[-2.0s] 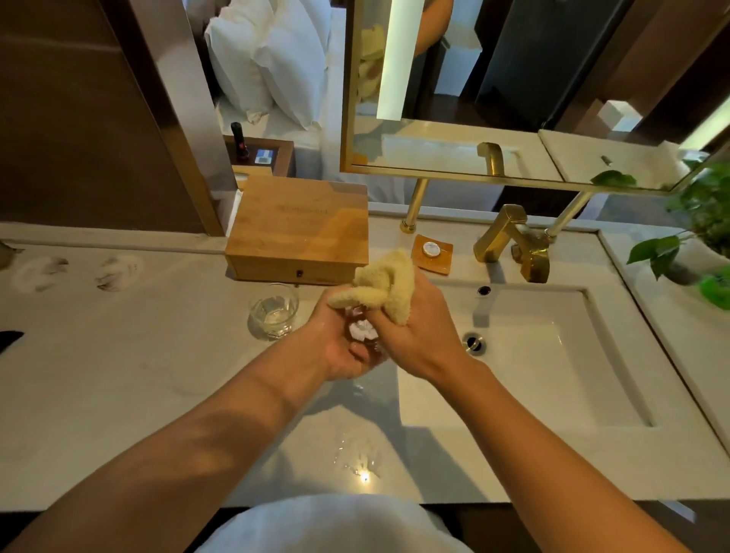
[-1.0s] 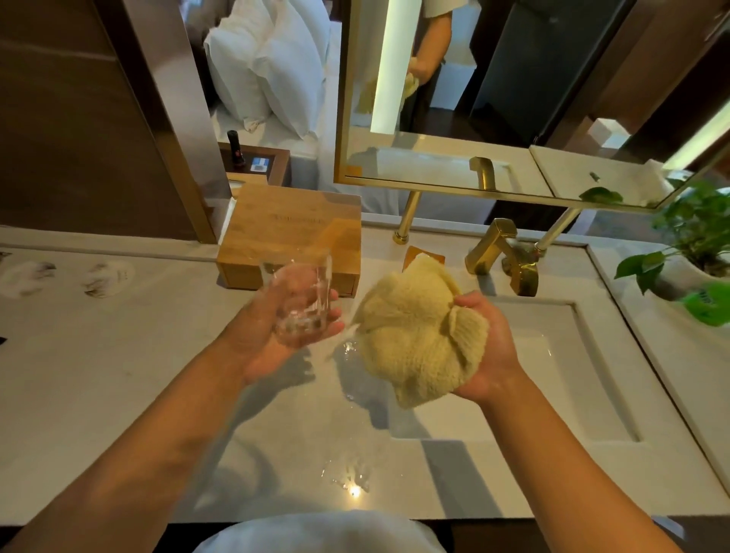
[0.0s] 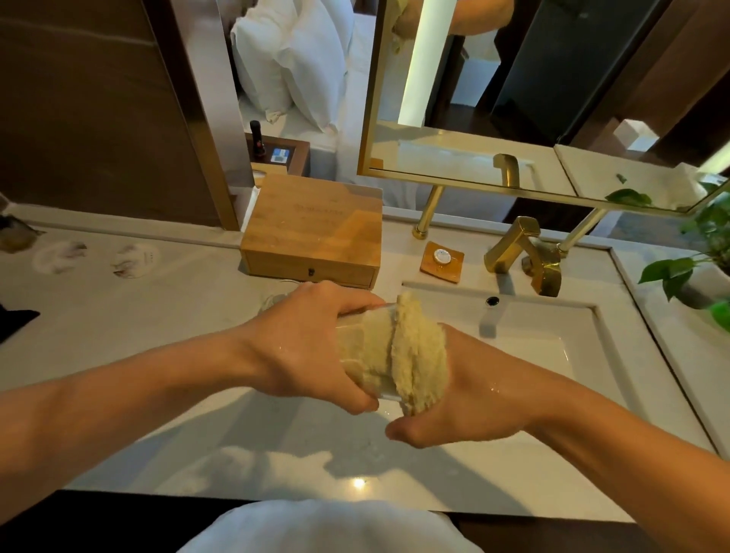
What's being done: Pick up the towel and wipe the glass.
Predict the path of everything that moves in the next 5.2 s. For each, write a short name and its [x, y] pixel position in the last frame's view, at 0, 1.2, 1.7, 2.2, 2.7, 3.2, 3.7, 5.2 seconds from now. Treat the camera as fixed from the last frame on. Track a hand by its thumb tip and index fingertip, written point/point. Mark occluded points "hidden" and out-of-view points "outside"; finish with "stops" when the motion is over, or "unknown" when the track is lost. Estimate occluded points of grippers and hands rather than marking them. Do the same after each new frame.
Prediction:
yellow towel: [405, 351] [406, 348] [437, 335] [433, 344] [414, 343] [381, 402] [458, 332] hidden
clear drinking glass: [367, 351] [372, 344] [405, 333] [406, 341] [393, 345] [342, 408] [375, 300] hidden
left hand: [381, 403]/[401, 334] [361, 388]/[391, 345] [403, 372]/[425, 308] [398, 376]/[431, 315] [418, 372]/[424, 308] [340, 442]/[364, 464] [400, 330]/[390, 258] unknown
right hand: [382, 421]/[355, 367] [377, 387]/[369, 360] [383, 365]/[393, 340] [394, 374]/[393, 343] [372, 399]/[371, 342] [388, 405]/[391, 419] [471, 353]/[441, 303] unknown

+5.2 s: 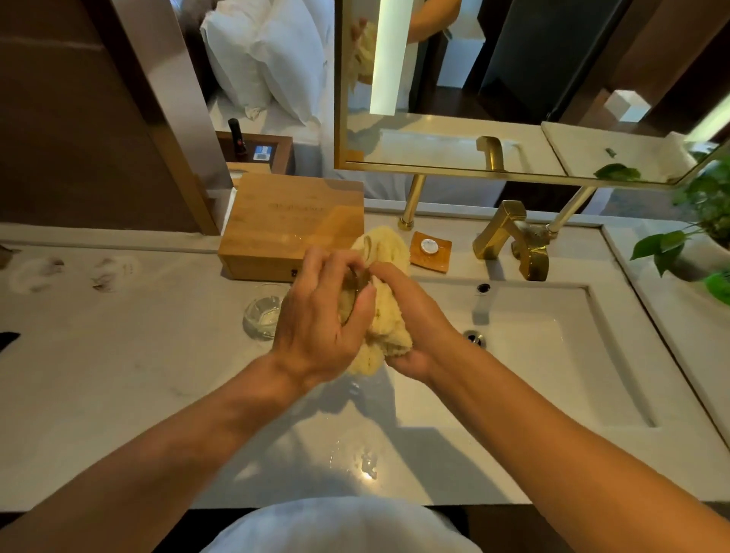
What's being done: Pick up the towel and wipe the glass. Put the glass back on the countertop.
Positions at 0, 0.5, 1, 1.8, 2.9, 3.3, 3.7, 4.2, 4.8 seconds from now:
yellow towel: hidden hidden [337, 344] [355, 359] [323, 312] [297, 243] [295, 218] stops
clear drinking glass: hidden [351, 326] [315, 368] [257, 358] stops

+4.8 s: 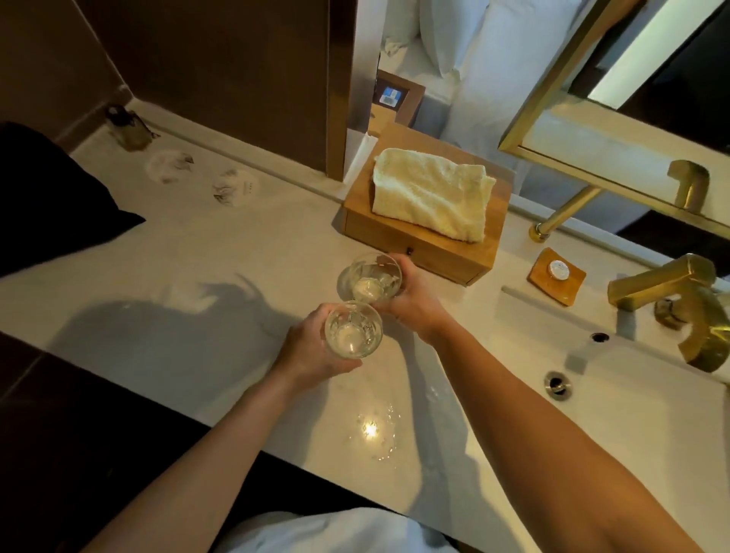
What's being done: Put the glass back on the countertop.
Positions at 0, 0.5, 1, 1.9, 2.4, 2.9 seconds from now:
clear drinking glass: [351, 331] [315, 300] [260, 301] [117, 148] [148, 149] [160, 158]
clear drinking glass: [373, 280] [400, 287] [383, 274] [219, 163] [205, 163] [213, 171]
left hand: [364, 368]/[349, 312] [332, 306]/[320, 281] [279, 296]/[233, 275] [130, 166]/[134, 132] [151, 150]/[170, 131] [161, 159]/[178, 142]
right hand: [359, 308]/[377, 265] [399, 268]/[379, 269] [394, 262]/[382, 250] [210, 172]/[219, 150] [207, 173]/[200, 152] [210, 175]/[211, 156]

